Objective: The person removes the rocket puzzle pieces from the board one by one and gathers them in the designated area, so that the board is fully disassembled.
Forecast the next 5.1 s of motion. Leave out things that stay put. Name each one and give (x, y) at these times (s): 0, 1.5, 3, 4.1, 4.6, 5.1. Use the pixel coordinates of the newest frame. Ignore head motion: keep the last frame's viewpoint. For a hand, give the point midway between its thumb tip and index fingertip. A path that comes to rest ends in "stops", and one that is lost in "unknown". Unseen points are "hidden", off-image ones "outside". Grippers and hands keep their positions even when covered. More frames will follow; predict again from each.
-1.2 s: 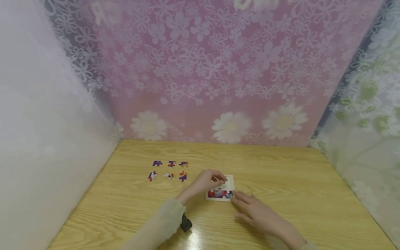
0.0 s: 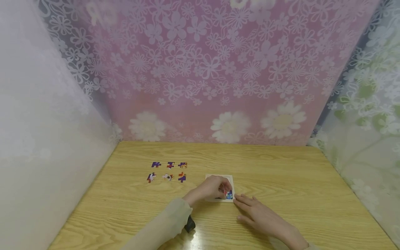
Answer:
blue and red puzzle piece: (229, 194) (212, 185) (181, 189) (180, 193) stops
left hand: (232, 194) (215, 179) (184, 184) (184, 190) (185, 180) (194, 170)

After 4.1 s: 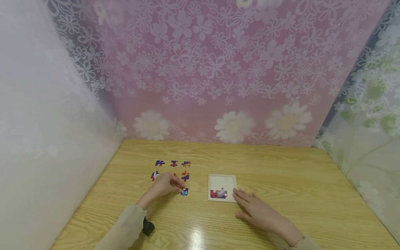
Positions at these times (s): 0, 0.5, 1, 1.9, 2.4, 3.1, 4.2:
left hand: (188, 189) (189, 179) (198, 169) (224, 186) (225, 192) (227, 192) (230, 189)

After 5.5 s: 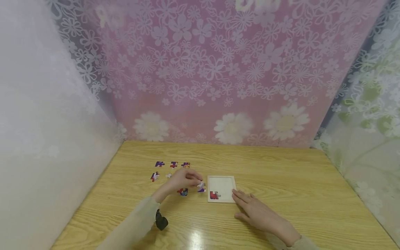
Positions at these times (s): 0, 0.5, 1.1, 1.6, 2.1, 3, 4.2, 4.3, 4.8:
white and purple puzzle piece: (201, 187) (185, 184) (170, 184) (167, 189) stops
left hand: (205, 180) (190, 177) (175, 177) (174, 185) (174, 183) (185, 169) (217, 185) (218, 187) (221, 196)

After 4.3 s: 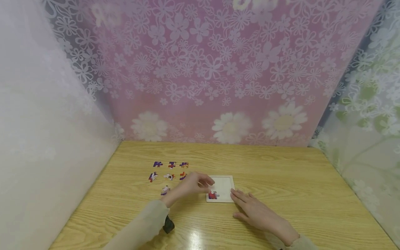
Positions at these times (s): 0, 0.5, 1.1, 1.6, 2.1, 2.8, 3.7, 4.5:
red and white puzzle piece: (213, 195) (213, 195) (213, 195) (214, 195) (213, 194) (211, 190) (191, 182) (162, 182)
left hand: (217, 187) (219, 195) (219, 196) (221, 193) (219, 192) (216, 185) (194, 177) (166, 176)

